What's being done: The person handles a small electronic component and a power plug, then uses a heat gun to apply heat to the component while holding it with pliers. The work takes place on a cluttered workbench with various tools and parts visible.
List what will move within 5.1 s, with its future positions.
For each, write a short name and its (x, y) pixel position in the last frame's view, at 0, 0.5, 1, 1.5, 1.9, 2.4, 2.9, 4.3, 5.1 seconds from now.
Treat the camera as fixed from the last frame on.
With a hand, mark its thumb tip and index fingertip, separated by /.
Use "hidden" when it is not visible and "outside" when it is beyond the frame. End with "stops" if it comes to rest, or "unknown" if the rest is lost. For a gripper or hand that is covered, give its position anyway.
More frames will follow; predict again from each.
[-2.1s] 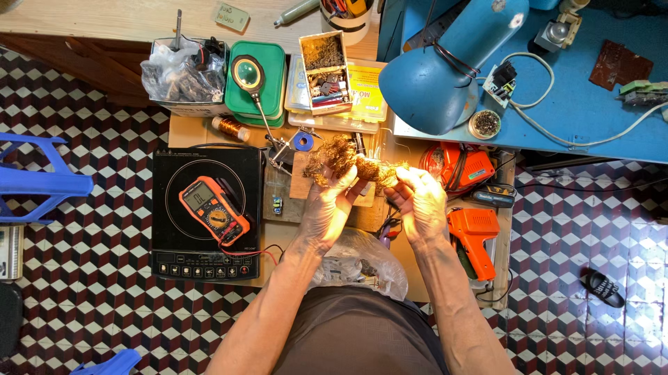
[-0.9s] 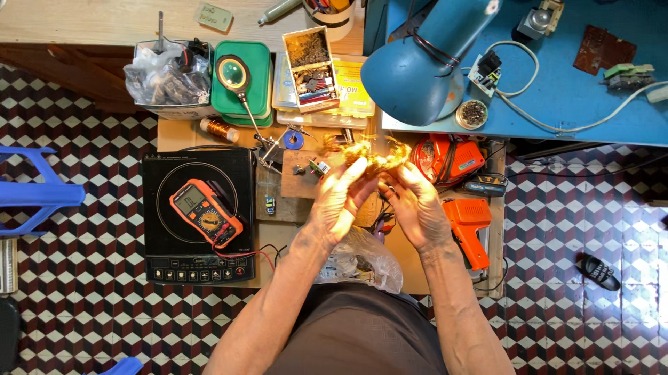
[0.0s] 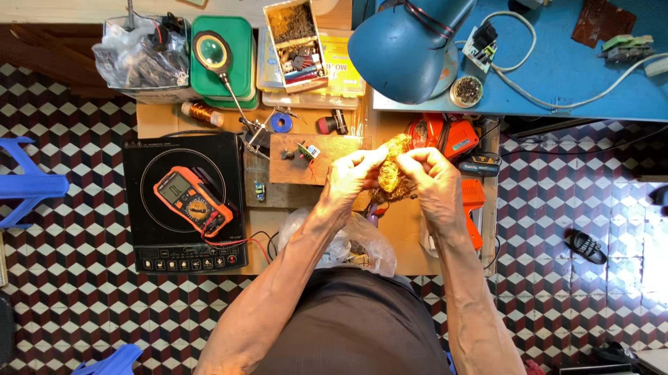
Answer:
tangled copper wire bundle: (392, 169) (390, 165) (402, 150) (418, 189) (413, 207) (406, 232) (351, 232) (330, 261) hidden
clear plastic bag of parts: (342, 245) (342, 245) (342, 245) (342, 245) (348, 239) (343, 236) (343, 257) (345, 256) (358, 263)
left hand: (381, 152)/(388, 159) (373, 154)/(382, 153) (378, 147)/(381, 135) (403, 190)/(395, 176) (326, 257)/(292, 230) (301, 238)/(301, 245) (301, 283)/(312, 286) (313, 267)/(307, 259) (374, 243)/(380, 235)
right hand: (402, 159)/(403, 156) (402, 175)/(398, 166) (436, 154)/(422, 149) (420, 166)/(415, 157) (363, 174)/(364, 149) (409, 227)/(393, 220) (358, 203)/(354, 204) (390, 275)/(384, 267) (379, 253)/(376, 244)

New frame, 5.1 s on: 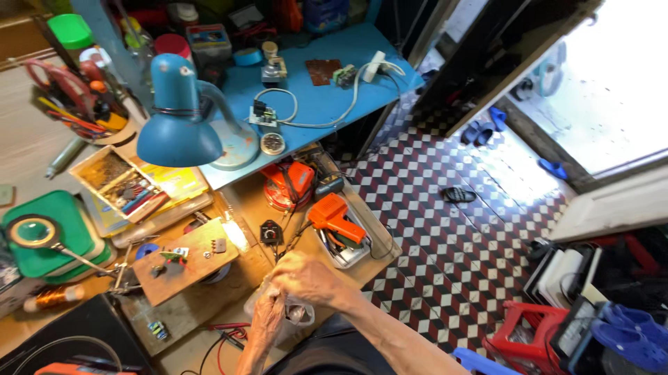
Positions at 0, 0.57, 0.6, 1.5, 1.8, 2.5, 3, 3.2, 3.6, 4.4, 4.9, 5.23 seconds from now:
clear plastic bag of parts: (286, 312) (293, 298) (296, 300) (274, 327) (271, 327) (278, 326) (279, 319) (278, 317) (277, 316) (270, 320) (273, 326) (264, 323)
left hand: (286, 285)/(291, 277) (275, 277)/(287, 269) (277, 278)/(286, 264) (272, 302)/(259, 295) (279, 306)/(268, 317) (273, 306)/(275, 301) (289, 311)/(292, 306) (282, 308)/(289, 302) (272, 307)/(282, 305) (281, 318)/(275, 311) (271, 311)/(265, 310) (269, 313)/(259, 312)
right hand: (279, 282)/(276, 279) (290, 271)/(292, 267) (291, 270)/(292, 264) (277, 279)/(286, 295) (277, 298)/(285, 300) (279, 299)/(296, 290) (260, 292)/(279, 291) (276, 283)/(286, 279) (271, 297)/(255, 290) (286, 306)/(292, 305) (278, 299)/(276, 301) (274, 300)/(276, 306)

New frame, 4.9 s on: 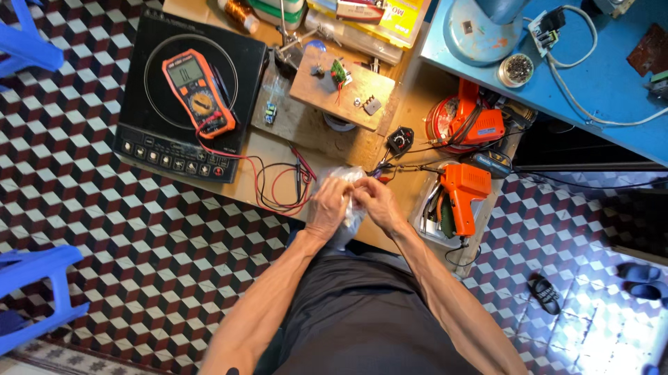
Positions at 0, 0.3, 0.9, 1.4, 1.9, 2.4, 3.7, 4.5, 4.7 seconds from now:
clear plastic bag of parts: (342, 206) (342, 197) (341, 195) (435, 226) (633, 78) (558, 32) stops
small narrow blue-green circuit board: (270, 112) (270, 112) (270, 112) (270, 112) (270, 112) (250, 86) (267, 89) stops
left hand: (349, 194)/(347, 188) (347, 193)/(342, 184) (345, 203)/(338, 206) (437, 234)/(435, 225) (356, 208)/(360, 213) (245, 81)/(244, 80) (282, 78)/(281, 69) (298, 67)/(295, 41) (310, 73)/(306, 46)
right hand: (356, 191)/(352, 190) (357, 189)/(351, 193) (360, 189)/(359, 183) (441, 212)/(451, 204) outside (397, 152)/(402, 144) (358, 105)/(362, 102) (365, 114)/(367, 111) (367, 117)/(368, 116)

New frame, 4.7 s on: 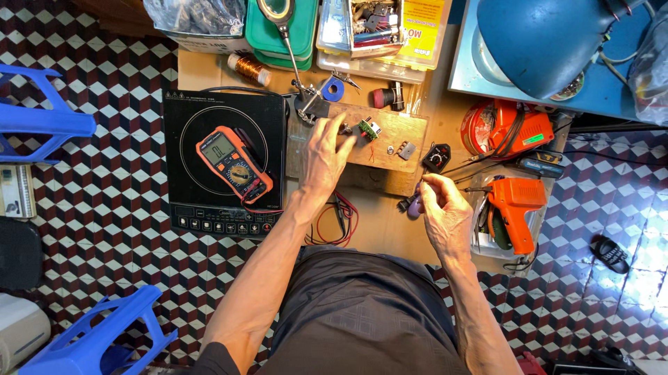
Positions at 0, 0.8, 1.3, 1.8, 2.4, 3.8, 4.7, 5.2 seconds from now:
small metal potentiometer: (345, 129) (394, 178) (400, 179) (404, 175) (433, 159) (450, 128) (447, 130) (444, 128)
left hand: (351, 139)/(343, 116) (401, 186)/(399, 166) (407, 188)/(406, 169) (410, 183)/(408, 166) (437, 167)/(438, 144) (453, 120)/(459, 104) (449, 119)/(457, 106) (447, 117)/(456, 105)
right hand: (423, 185)/(423, 179) (409, 183)/(404, 175) (419, 182)/(411, 176) (422, 180)/(415, 174) (454, 164)/(450, 157) (485, 119)/(474, 114) (471, 125)/(468, 114) (467, 125)/(467, 113)

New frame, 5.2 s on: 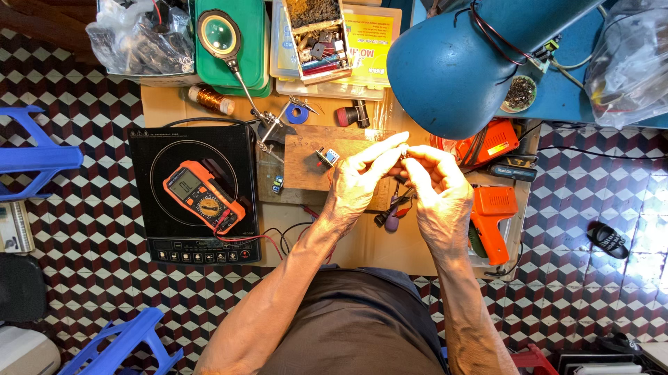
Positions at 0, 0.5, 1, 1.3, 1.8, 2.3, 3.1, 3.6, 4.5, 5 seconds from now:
small metal potentiometer: (403, 153) (402, 153) (402, 154) (404, 155) (407, 167) (403, 217) (374, 270) (363, 288) (383, 272) (394, 251)
left hand: (393, 154)/(404, 137) (391, 155)/(404, 138) (392, 157)/(404, 140) (395, 160)/(404, 141) (400, 175)/(405, 157) (393, 231)/(399, 215) (365, 280)/(371, 266) (354, 297)/(360, 283) (373, 276)/(378, 263) (387, 260)/(389, 243)
right hand: (411, 164)/(411, 150) (410, 164)/(410, 150) (410, 165)/(410, 151) (409, 166)/(411, 153) (417, 173)/(413, 168) (413, 219)/(406, 225) (381, 282)/(380, 276) (365, 301)/(369, 293) (388, 290)/(389, 279) (404, 263)/(399, 258)

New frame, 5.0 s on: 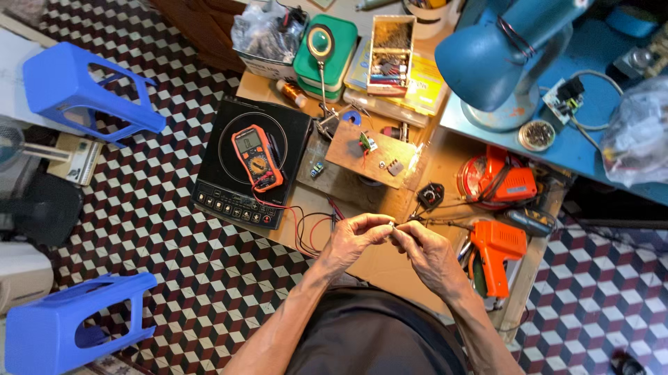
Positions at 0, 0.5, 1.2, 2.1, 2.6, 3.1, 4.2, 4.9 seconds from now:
small metal potentiometer: (392, 225) (392, 210) (294, 176) (314, 190) (313, 188) (326, 196) (391, 195) (399, 201)
green circuit module with red wires: (366, 142) (366, 142) (366, 142) (350, 139) (351, 145) (347, 139) stops
black plug housing with dial: (430, 196) (430, 196) (430, 196) (430, 196) (430, 196) (430, 196) (415, 201) (408, 202)
left hand: (384, 228)/(390, 222) (386, 207)/(387, 208) (286, 176)/(290, 176) (305, 191)/(310, 190) (304, 189)/(310, 187) (319, 197)/(323, 193) (386, 203)/(388, 190) (395, 208)/(393, 194)
right hand: (398, 235)/(395, 235) (391, 215)/(395, 214) (407, 172)/(403, 178) (355, 152)/(374, 132) (352, 152)/(357, 139) (428, 194)/(433, 183) (431, 194)/(412, 184) (421, 201)/(408, 188)

